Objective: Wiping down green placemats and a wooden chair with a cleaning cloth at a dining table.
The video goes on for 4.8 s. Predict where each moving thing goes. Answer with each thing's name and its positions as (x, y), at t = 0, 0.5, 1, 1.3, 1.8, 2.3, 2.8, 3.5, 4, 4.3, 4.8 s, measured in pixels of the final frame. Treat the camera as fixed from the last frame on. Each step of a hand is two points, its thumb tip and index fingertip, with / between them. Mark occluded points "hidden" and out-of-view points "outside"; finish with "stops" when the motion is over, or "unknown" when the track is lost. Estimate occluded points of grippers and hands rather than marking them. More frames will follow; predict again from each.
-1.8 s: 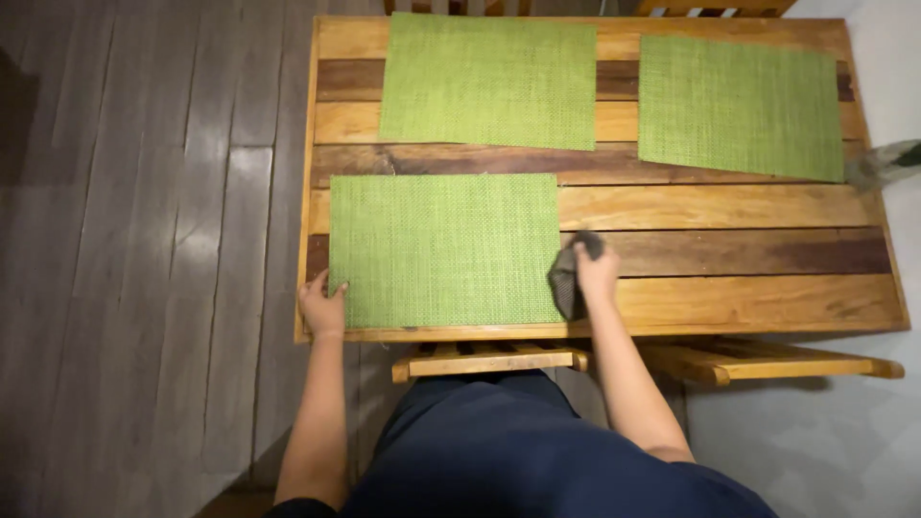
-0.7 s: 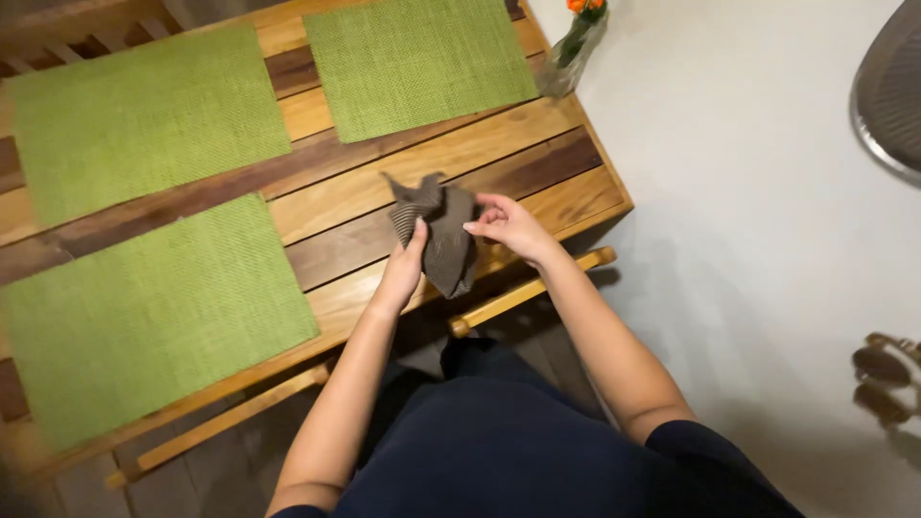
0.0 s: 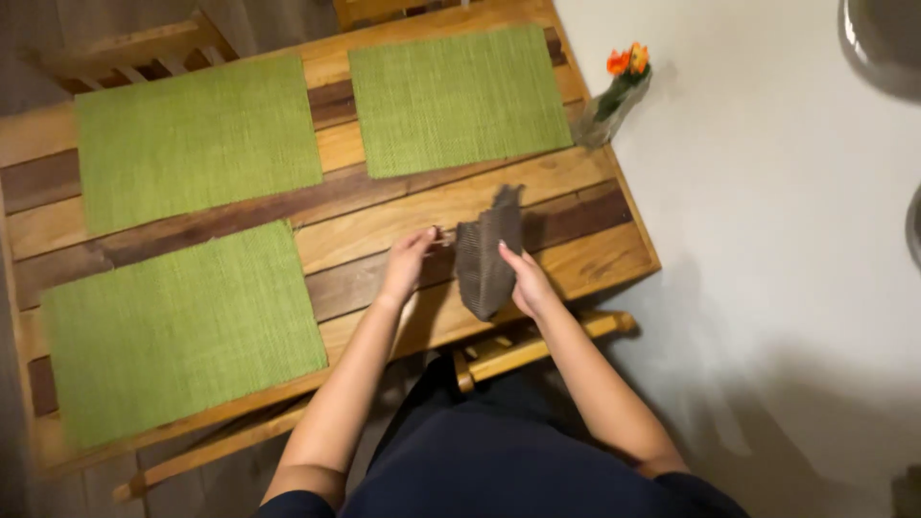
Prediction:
dark grey cleaning cloth: (488, 253) (521, 214) (507, 151) (503, 107) (492, 165) (441, 269) (415, 286) (462, 262) (579, 222) (409, 290) (491, 242)
green woven placemat: (460, 101) (457, 103) (459, 109) (438, 128) (453, 215) (460, 241) (454, 236) (462, 233) (456, 230) (465, 230) (463, 233)
left hand: (431, 231)/(441, 232) (380, 176)/(366, 178) (388, 168)/(364, 175) (376, 199)/(357, 191) (387, 296)/(374, 286) (393, 323)/(393, 312) (373, 304)/(384, 292) (381, 301)/(392, 296) (382, 298)/(378, 287) (382, 305)/(373, 282) (379, 300)/(369, 285)
right hand: (502, 247)/(491, 236) (536, 199)/(519, 201) (519, 136)/(506, 141) (509, 94)/(503, 95) (489, 158)/(495, 151) (431, 294)/(437, 254) (385, 315)/(389, 261) (452, 273)/(449, 240) (573, 218)/(582, 210) (410, 314)/(394, 295) (475, 260)/(478, 227)

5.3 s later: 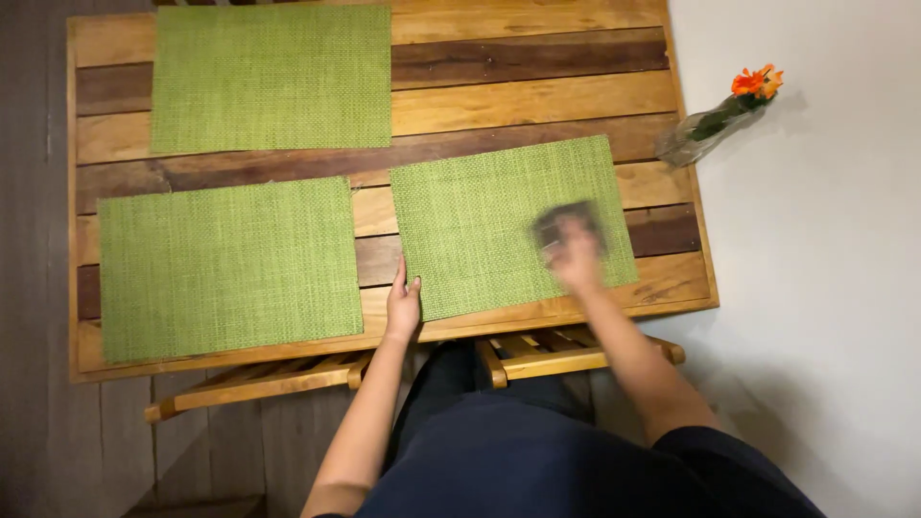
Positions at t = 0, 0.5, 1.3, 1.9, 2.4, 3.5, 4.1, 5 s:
dark grey cleaning cloth: (567, 230) (429, 230) (544, 220) (439, 189) (590, 176) (595, 187) (414, 208) (590, 179)
left hand: (420, 278)/(403, 253) (416, 276)/(406, 260) (412, 254)/(393, 244) (415, 253)/(393, 232) (414, 252)/(394, 232) (408, 251)/(393, 233) (404, 250)/(397, 247) (402, 248)/(398, 246)
right hand: (552, 246)/(565, 221) (414, 257)/(409, 229) (530, 230)/(531, 211) (433, 185)/(433, 160) (594, 162)/(608, 148) (590, 179)/(615, 168) (393, 217)/(391, 192) (575, 168)/(592, 157)

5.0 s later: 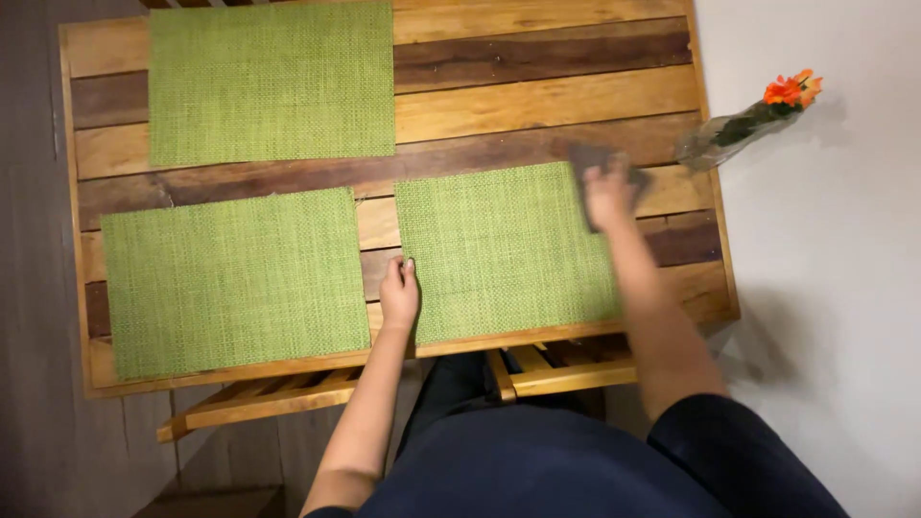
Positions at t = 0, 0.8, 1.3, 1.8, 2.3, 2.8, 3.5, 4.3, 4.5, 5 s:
dark grey cleaning cloth: (604, 184) (568, 246) (589, 256) (481, 310) (658, 267) (483, 296) (702, 326) (688, 265) (666, 247) (441, 303)
green woven placemat: (517, 250) (518, 251) (519, 247) (526, 245) (523, 245) (554, 250) (578, 240) (527, 250) (521, 249) (530, 240)
left hand: (410, 262)/(405, 259) (408, 270)/(404, 259) (422, 297)/(413, 283) (425, 303)/(426, 290) (425, 299)/(425, 290) (454, 302)/(465, 292) (441, 281)/(466, 277) (426, 299)/(424, 287) (424, 304)/(427, 294) (421, 303)/(428, 294)
right hand: (589, 173)/(607, 160) (551, 243)/(578, 219) (580, 245)/(611, 224) (462, 315)/(467, 282) (663, 265)/(692, 255) (493, 288)/(483, 284) (662, 368)/(685, 295) (690, 251)/(698, 246) (642, 259)/(689, 239) (428, 341)/(418, 297)

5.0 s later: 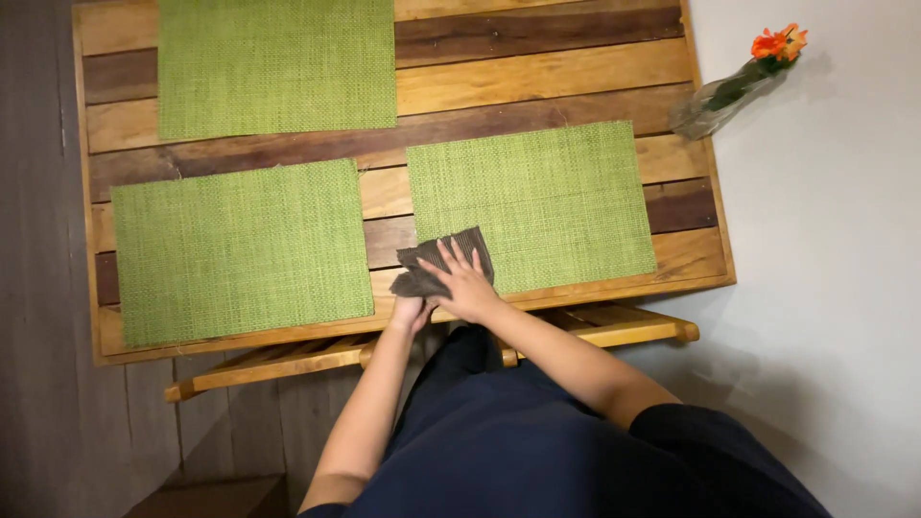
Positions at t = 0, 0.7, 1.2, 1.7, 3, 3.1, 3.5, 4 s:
dark grey cleaning cloth: (443, 263) (642, 219) (460, 263) (594, 230) (440, 240) (457, 225) (528, 198) (534, 205)
right hand: (431, 301)/(421, 256) (622, 223)/(640, 215) (451, 290)/(441, 254) (565, 241)/(580, 224) (437, 245)/(440, 218) (456, 229)/(464, 203) (503, 199)/(515, 176) (516, 212)/(524, 178)

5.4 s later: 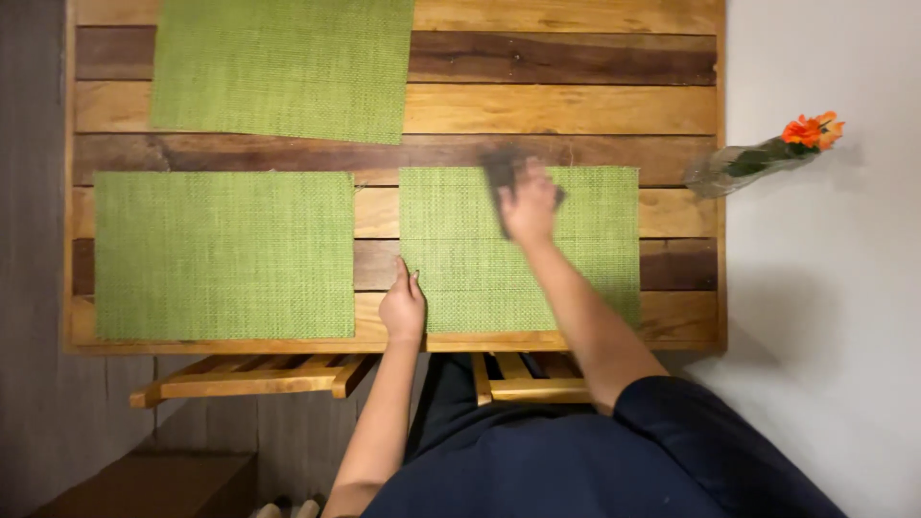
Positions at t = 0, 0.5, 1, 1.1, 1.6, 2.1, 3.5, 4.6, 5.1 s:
dark grey cleaning cloth: (515, 189) (658, 212) (430, 232) (433, 232) (582, 217) (548, 200) (641, 198) (758, 251) (677, 234)
green woven placemat: (520, 249) (520, 251) (518, 251) (518, 250) (516, 248) (518, 250) (521, 253) (573, 260) (530, 244)
left hand: (414, 276)/(400, 257) (415, 275)/(397, 254) (408, 245)/(395, 227) (407, 246)/(395, 230) (408, 244)/(396, 229) (411, 246)/(396, 221) (411, 242)/(396, 226) (429, 258)/(442, 254) (405, 272)/(399, 270)
right hand: (501, 188)/(521, 162) (649, 200)/(674, 200) (411, 249)/(417, 217) (418, 247)/(424, 214) (566, 220)/(596, 206) (531, 217)/(549, 187) (653, 200)/(685, 191) (654, 325)/(672, 264) (642, 255)/(653, 231)

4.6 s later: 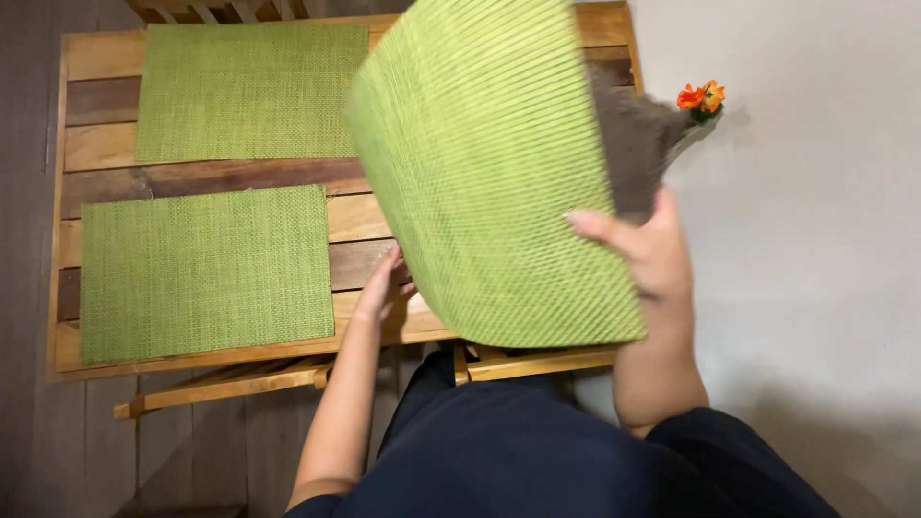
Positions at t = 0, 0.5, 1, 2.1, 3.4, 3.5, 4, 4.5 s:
dark grey cleaning cloth: (633, 144) (616, 200) (524, 211) (581, 244) (447, 231) (420, 262) (339, 274) (342, 274)
green woven placemat: (497, 180) (490, 228) (490, 234) (488, 232) (289, 276) (264, 292) (220, 268) (220, 270)
left hand: (398, 246)/(411, 246) (379, 270)/(374, 270) (404, 295)/(401, 276) (404, 291)/(401, 273) (188, 384)/(162, 370) (149, 394)/(125, 376) (112, 336)/(86, 319) (144, 329)/(71, 326)
right hand: (568, 221)/(576, 173) (589, 223)/(597, 202) (520, 240)/(529, 217) (577, 250)/(595, 242) (447, 227)/(446, 214) (415, 256)/(414, 238) (335, 273)/(345, 254) (337, 270)/(351, 252)

